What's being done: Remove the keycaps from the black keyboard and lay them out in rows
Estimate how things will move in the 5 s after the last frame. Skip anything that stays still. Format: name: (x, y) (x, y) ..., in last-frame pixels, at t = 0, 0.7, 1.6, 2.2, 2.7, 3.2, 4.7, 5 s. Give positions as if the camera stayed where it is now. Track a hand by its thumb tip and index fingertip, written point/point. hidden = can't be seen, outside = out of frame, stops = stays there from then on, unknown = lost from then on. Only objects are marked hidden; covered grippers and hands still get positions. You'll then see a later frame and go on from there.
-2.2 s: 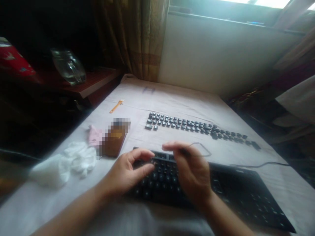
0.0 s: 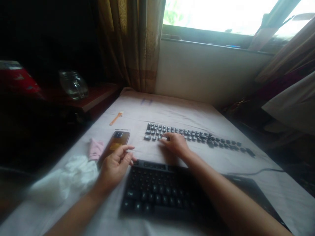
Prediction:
wire keycap puller: (167, 139) (215, 167) (217, 170) (219, 174) (227, 178) hidden hidden (208, 174)
left hand: (133, 152)/(134, 148) (138, 175)/(147, 177) (130, 178)/(141, 180) (132, 177)/(139, 182) (123, 161)/(131, 161) (131, 174)/(141, 178) (133, 166)/(133, 163) (132, 165)/(134, 161)
right hand: (161, 139)/(161, 136) (202, 165)/(198, 164) (200, 168)/(198, 167) (201, 169)/(198, 168) (207, 171)/(205, 170) unknown

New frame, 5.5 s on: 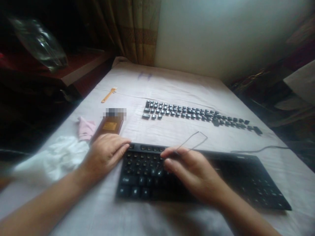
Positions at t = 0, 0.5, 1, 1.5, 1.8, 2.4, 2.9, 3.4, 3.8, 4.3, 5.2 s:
wire keycap puller: (176, 153) (161, 162) (164, 167) (185, 149) (179, 162) (177, 163) (156, 171) (180, 122) (171, 117) (171, 117) (157, 115)
black keycap: hidden hidden hidden (163, 160) (154, 163) (153, 163) (147, 162) (169, 119) (165, 118) (164, 118) hidden
left hand: (128, 146)/(130, 142) (128, 146)/(130, 142) (129, 147)/(131, 142) (132, 150)/(136, 143) (152, 176)/(151, 158) (146, 169)/(148, 167) (146, 168)/(144, 166) (136, 153)/(138, 149) (132, 148)/(135, 146) stops
right hand: (167, 161)/(162, 159) (153, 169)/(150, 171) (155, 167)/(152, 170) (169, 153)/(170, 151) (165, 162)/(161, 162) (168, 161)/(162, 160) (149, 170)/(145, 163) (171, 125)/(168, 121) (167, 120)/(165, 115) (166, 119)/(165, 115) (154, 116)/(155, 115)

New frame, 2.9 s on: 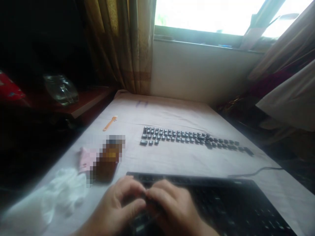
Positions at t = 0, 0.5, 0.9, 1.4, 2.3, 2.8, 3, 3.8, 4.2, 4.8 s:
wire keycap puller: (155, 205) (175, 149) (168, 142) (167, 142) (155, 141) (151, 145) (147, 147) (153, 141) (212, 140) (206, 182)
black keycap: (147, 195) (165, 146) (162, 143) (162, 143) hidden hidden hidden hidden (161, 143) (161, 143)
left hand: (146, 201)/(143, 199) (136, 185)/(138, 180) (131, 179)/(134, 176) (132, 178)/(136, 177) (131, 178)/(135, 178) (131, 178)/(136, 177) (131, 178)/(136, 178) (130, 180)/(135, 179) (130, 178)/(134, 176) (135, 172)/(139, 169)
right hand: (148, 204)/(144, 196) (167, 152)/(164, 148) (164, 145)/(162, 141) (163, 145)/(162, 141) (152, 143)/(152, 141) (149, 144)/(146, 143) (146, 147)/(143, 147) (148, 141)/(146, 139) (213, 125)/(200, 135) (193, 187)/(192, 180)

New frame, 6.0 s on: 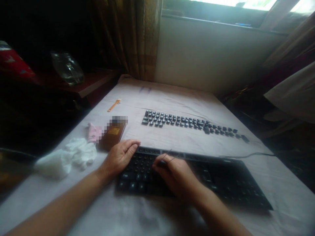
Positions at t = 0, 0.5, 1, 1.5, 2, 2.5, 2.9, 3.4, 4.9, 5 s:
wire keycap puller: (163, 163) (168, 157) (176, 154) (173, 158) (163, 166) (156, 163) (177, 125) (171, 126) (178, 155) (178, 155)
black keycap: hidden hidden (158, 158) (153, 161) (150, 158) (150, 158) (169, 124) (165, 126) stops
left hand: (137, 145)/(141, 144) (138, 147)/(143, 147) (150, 165)/(150, 155) (151, 167)/(152, 165) (147, 160)/(150, 154) (142, 164)/(149, 154) (136, 146)/(138, 138) (137, 147)/(140, 141) stops
right hand: (157, 165)/(154, 167) (161, 160)/(157, 161) (165, 157)/(163, 154) (162, 161)/(157, 154) (157, 163)/(154, 161) (155, 160)/(151, 157) (171, 126)/(170, 125) (166, 127)/(164, 124) (170, 159)/(168, 163) (170, 161)/(167, 164)

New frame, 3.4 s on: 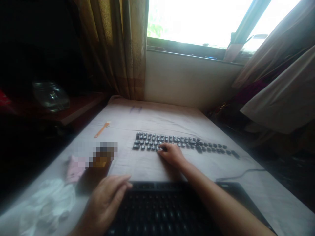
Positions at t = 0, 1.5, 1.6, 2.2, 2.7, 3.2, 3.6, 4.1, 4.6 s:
wire keycap puller: (164, 149) (175, 191) (174, 193) (166, 210) (168, 198) (177, 183) (178, 192) (170, 212) (175, 215)
black keycap: hidden hidden hidden hidden hidden (160, 206) (156, 206) (147, 218) (149, 213)
left hand: (126, 188)/(130, 179) (126, 186)/(130, 178) (125, 186)/(130, 178) (126, 187)/(131, 179) (125, 188)/(132, 180) (126, 188)/(132, 180) (141, 212)/(144, 197) (145, 221)/(147, 217) (144, 218)/(145, 214)
right hand: (159, 151)/(157, 147) (167, 200)/(164, 205) (167, 202)/(163, 206) (159, 214)/(157, 224) (161, 203)/(158, 211) (168, 185)/(166, 193) (167, 196)/(162, 200) (159, 216)/(149, 217) (162, 209)/(155, 212)

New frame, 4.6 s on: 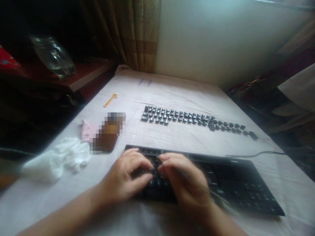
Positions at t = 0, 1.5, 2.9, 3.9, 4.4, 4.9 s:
wire keycap puller: (182, 174) (188, 129) (235, 134) (250, 134) (189, 155) (182, 161)
black keycap: (156, 170) (177, 124) (172, 123) stops
left hand: (150, 173)/(151, 171) (136, 157)/(141, 156) (135, 153)/(139, 147) (146, 129)/(148, 138) (141, 127)/(145, 138) (142, 128)/(146, 138)
right hand: (168, 169)/(162, 169) (180, 126)/(178, 124) (221, 131)/(214, 134) (234, 133)/(221, 136) (181, 160)/(178, 160) (176, 166)/(173, 165)

